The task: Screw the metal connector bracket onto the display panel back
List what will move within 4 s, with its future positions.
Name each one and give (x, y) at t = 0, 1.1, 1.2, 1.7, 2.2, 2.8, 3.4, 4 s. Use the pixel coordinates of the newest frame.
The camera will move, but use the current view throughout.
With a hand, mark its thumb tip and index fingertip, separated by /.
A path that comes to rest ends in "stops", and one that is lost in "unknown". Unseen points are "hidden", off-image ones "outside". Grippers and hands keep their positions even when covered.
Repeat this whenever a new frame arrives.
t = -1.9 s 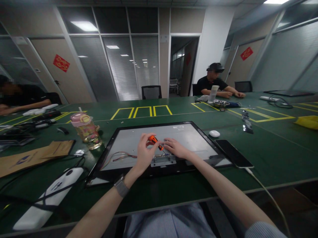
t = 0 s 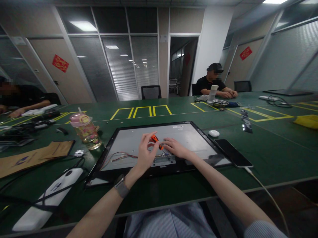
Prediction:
orange and black screwdriver: (158, 142) (165, 180) (165, 180) (170, 158) (145, 135) stops
left hand: (158, 142)/(157, 133) (169, 167)/(178, 169) (166, 170)/(178, 174) (172, 162)/(175, 159) (147, 134)/(147, 132) stops
right hand: (164, 146)/(161, 143) (165, 145)/(161, 144) (165, 145)/(161, 144) (167, 145)/(164, 144) (173, 160)/(164, 150) (173, 160)/(165, 152) (172, 158)/(170, 160) (170, 159)/(169, 161)

